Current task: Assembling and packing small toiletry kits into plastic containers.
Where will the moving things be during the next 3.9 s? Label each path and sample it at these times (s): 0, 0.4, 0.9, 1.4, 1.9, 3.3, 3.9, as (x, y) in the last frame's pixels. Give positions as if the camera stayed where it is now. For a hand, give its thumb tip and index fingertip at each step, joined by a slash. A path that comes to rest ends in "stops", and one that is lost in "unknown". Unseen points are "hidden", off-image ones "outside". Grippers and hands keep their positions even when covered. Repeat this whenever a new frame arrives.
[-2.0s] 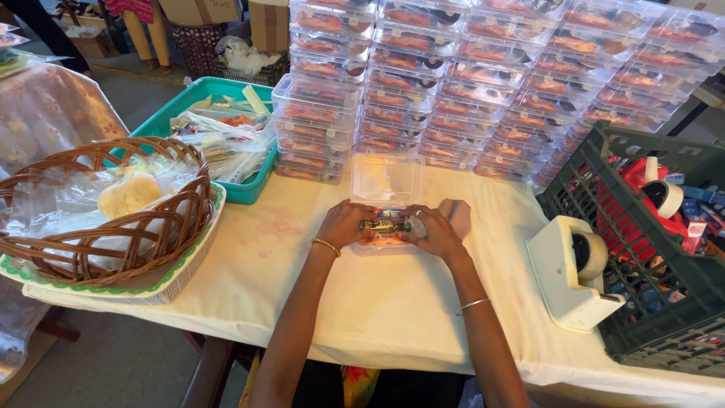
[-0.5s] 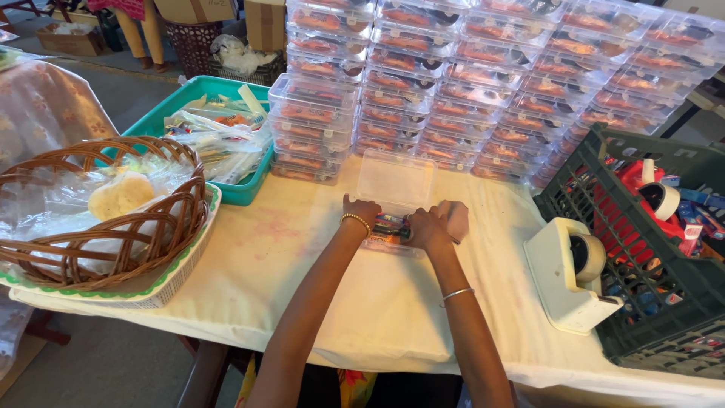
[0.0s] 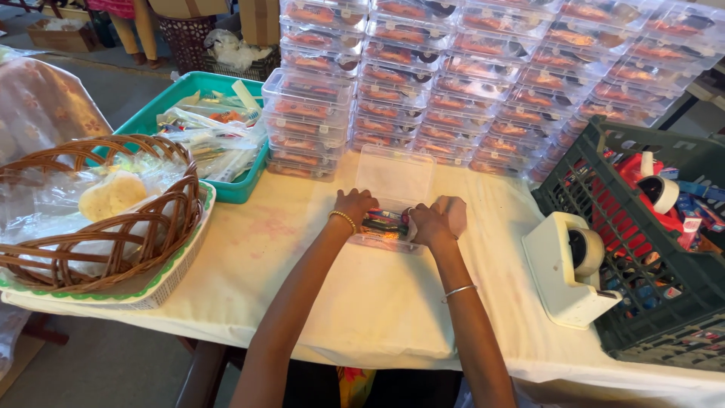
clear plastic container with hinged lid: (385, 226) (381, 228) (386, 225) (378, 221) (387, 201) (371, 151) (371, 151)
left hand: (362, 225)/(374, 208) (361, 204)/(354, 183) (331, 183)/(354, 189) (366, 214)/(362, 193) (382, 219)/(385, 194) (315, 143)/(324, 127) (87, 147)/(70, 135)
right hand: (415, 244)/(408, 216) (412, 209)/(426, 197) (438, 193)/(423, 200) (384, 259)/(379, 222) (384, 218)/(388, 203) (386, 215)/(389, 207) (293, 207)/(299, 205)

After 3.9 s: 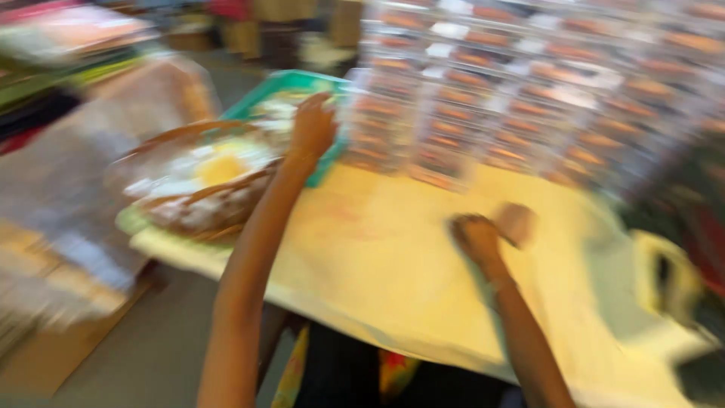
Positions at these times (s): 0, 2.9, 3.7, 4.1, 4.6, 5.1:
small dark green bottle: hidden (643, 281) (527, 294) (498, 273) (509, 271) (510, 278)
folded brown cloth: (514, 223) (514, 223) (514, 223) (575, 312) (570, 319) (590, 323)
orange sachet: hidden (637, 323) (542, 340) hidden hidden hidden
small blue and red toothpaste pack: hidden (697, 342) outside outside stops
left hand: (338, 124)/(333, 112) outside (531, 314)/(524, 303) (492, 282)/(493, 263) (501, 281)/(502, 270) (504, 287)/(504, 273)
right hand: (455, 228)/(460, 227) (640, 295)/(633, 267) (539, 296)/(548, 290) (604, 316)/(612, 311) (586, 332)/(593, 333) (603, 335)/(615, 333)

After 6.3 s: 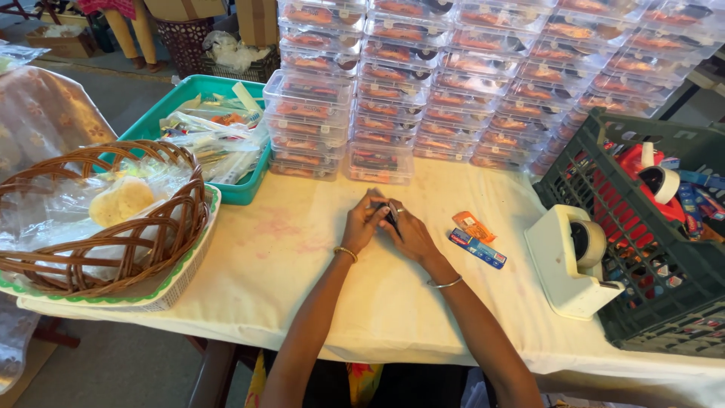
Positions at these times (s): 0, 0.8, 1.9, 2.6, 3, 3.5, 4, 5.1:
small dark green bottle: (383, 211) (369, 200) (382, 211) (392, 220) (396, 215) (376, 199) (368, 206) (393, 214)
folded brown cloth: (382, 203) (380, 203) (398, 210) (411, 214) (412, 214) (396, 206) (384, 193) (408, 210)
left hand: (386, 208)/(386, 202) (376, 200)/(372, 197) (385, 211)/(377, 208) (380, 205)/(381, 222) (380, 203)/(385, 203) (383, 207)/(387, 202) (358, 198)/(371, 208) (392, 226)/(386, 212)
right hand: (381, 221)/(386, 197) (385, 219)/(385, 193) (390, 223)/(398, 202) (403, 217)/(415, 204) (417, 196)/(416, 203) (400, 204)/(400, 196) (388, 215)/(387, 191) (408, 203)/(414, 206)

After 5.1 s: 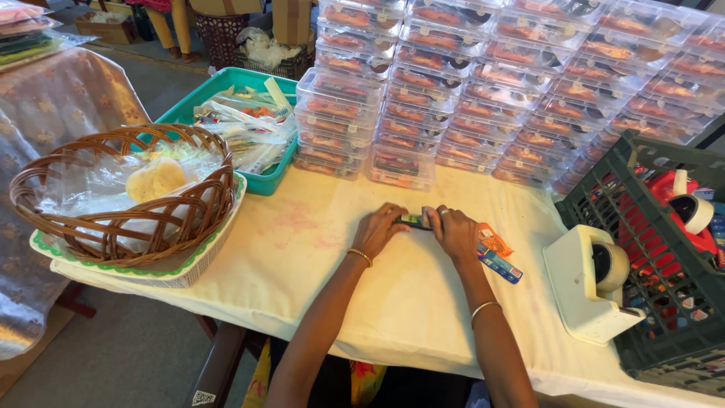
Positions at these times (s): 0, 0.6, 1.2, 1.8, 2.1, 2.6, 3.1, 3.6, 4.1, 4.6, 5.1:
small dark green bottle: (413, 220) (415, 218) (399, 208) (405, 217) (409, 206) (406, 194) (403, 212) (399, 214) (390, 207) (384, 204) (388, 210)
folded brown cloth: (429, 218) (423, 225) (424, 191) (423, 198) (407, 201) (401, 205) (415, 201) (408, 213) (403, 208) (398, 204) (398, 230)
left hand: (411, 232)/(406, 218) (398, 219)/(407, 206) (398, 210)/(397, 219) (407, 219)/(413, 209) (393, 206)/(403, 203) (385, 202)/(399, 200) (401, 223)/(401, 199) (393, 213)/(389, 195) (375, 202)/(375, 192) (371, 197)/(375, 193) (375, 198)/(382, 188)
right hand: (429, 210)/(435, 214) (432, 208)/(433, 225) (426, 212)/(423, 193) (425, 222)/(416, 192) (417, 224)/(401, 202) (413, 228)/(399, 207) (417, 225)/(405, 203) (417, 222)/(415, 200) (420, 227)/(409, 203) (407, 221)/(403, 198) (408, 217)/(404, 224)

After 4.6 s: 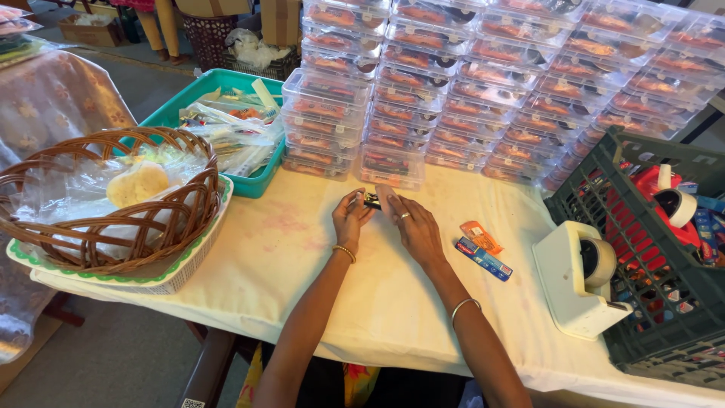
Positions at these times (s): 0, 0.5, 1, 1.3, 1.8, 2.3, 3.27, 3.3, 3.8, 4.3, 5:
small dark green bottle: (374, 202) (378, 208) (376, 202) (380, 200) (390, 207) (402, 215) (387, 221) (388, 221) (398, 230) (392, 211) (398, 219)
folded brown cloth: (386, 201) (388, 227) (390, 222) (398, 220) (393, 196) (410, 209) (398, 227) (398, 227) (397, 233) (411, 207) (397, 220)
left hand: (361, 195)/(364, 190) (364, 195)/(371, 186) (363, 198)/(364, 187) (392, 218)/(391, 205) (386, 211)/(395, 215) (391, 209)/(398, 206) (374, 198)/(377, 202) (374, 198)/(378, 202) (392, 211)/(388, 209) (382, 200)/(383, 203) (389, 227)/(389, 214)
right hand: (397, 217)/(392, 195) (397, 214)/(394, 221) (394, 215)/(395, 209) (411, 208)/(411, 209) (389, 220)/(384, 196) (424, 199)/(421, 205) (405, 209)/(395, 221) (405, 209)/(395, 221) (403, 216)/(396, 232) (414, 200)/(421, 197) (392, 217)/(393, 209)

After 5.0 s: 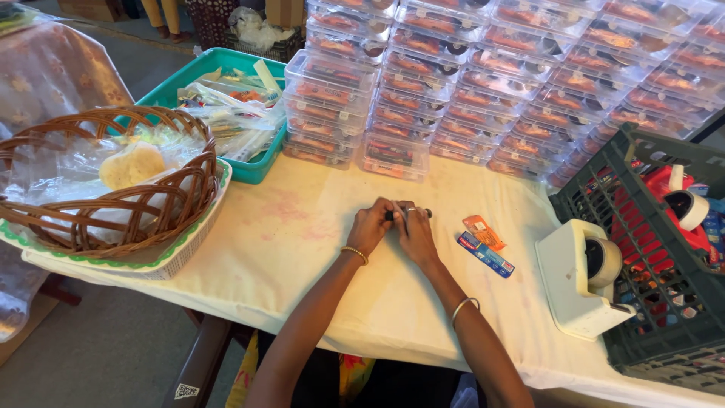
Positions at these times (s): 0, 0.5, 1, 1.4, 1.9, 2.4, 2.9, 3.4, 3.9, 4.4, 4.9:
small dark green bottle: (402, 214) (392, 207) (392, 208) (391, 209) (394, 210) (384, 206) (384, 191) (394, 186) (387, 192) (395, 191) (403, 191)
folded brown cloth: (401, 215) (413, 207) (387, 213) (401, 214) (443, 192) (399, 205) (398, 210) (404, 212) (430, 191) (404, 205) (435, 199)
left hand: (392, 222)/(394, 209) (382, 210)/(383, 200) (385, 200)/(380, 211) (385, 209)/(380, 197) (382, 198)/(376, 191) (383, 210)/(395, 190) (367, 187)/(368, 172) (393, 208)/(393, 186) (384, 199)/(390, 192) (397, 219)/(396, 213) (396, 203)/(398, 185)
right hand: (397, 212)/(397, 204) (417, 212)/(415, 195) (393, 227)/(391, 202) (415, 225)/(407, 204) (443, 202)/(454, 185) (399, 207)/(402, 197) (399, 211)/(391, 203) (403, 208)/(400, 208) (433, 194)/(436, 187) (414, 201)/(418, 202) (447, 206)/(425, 200)

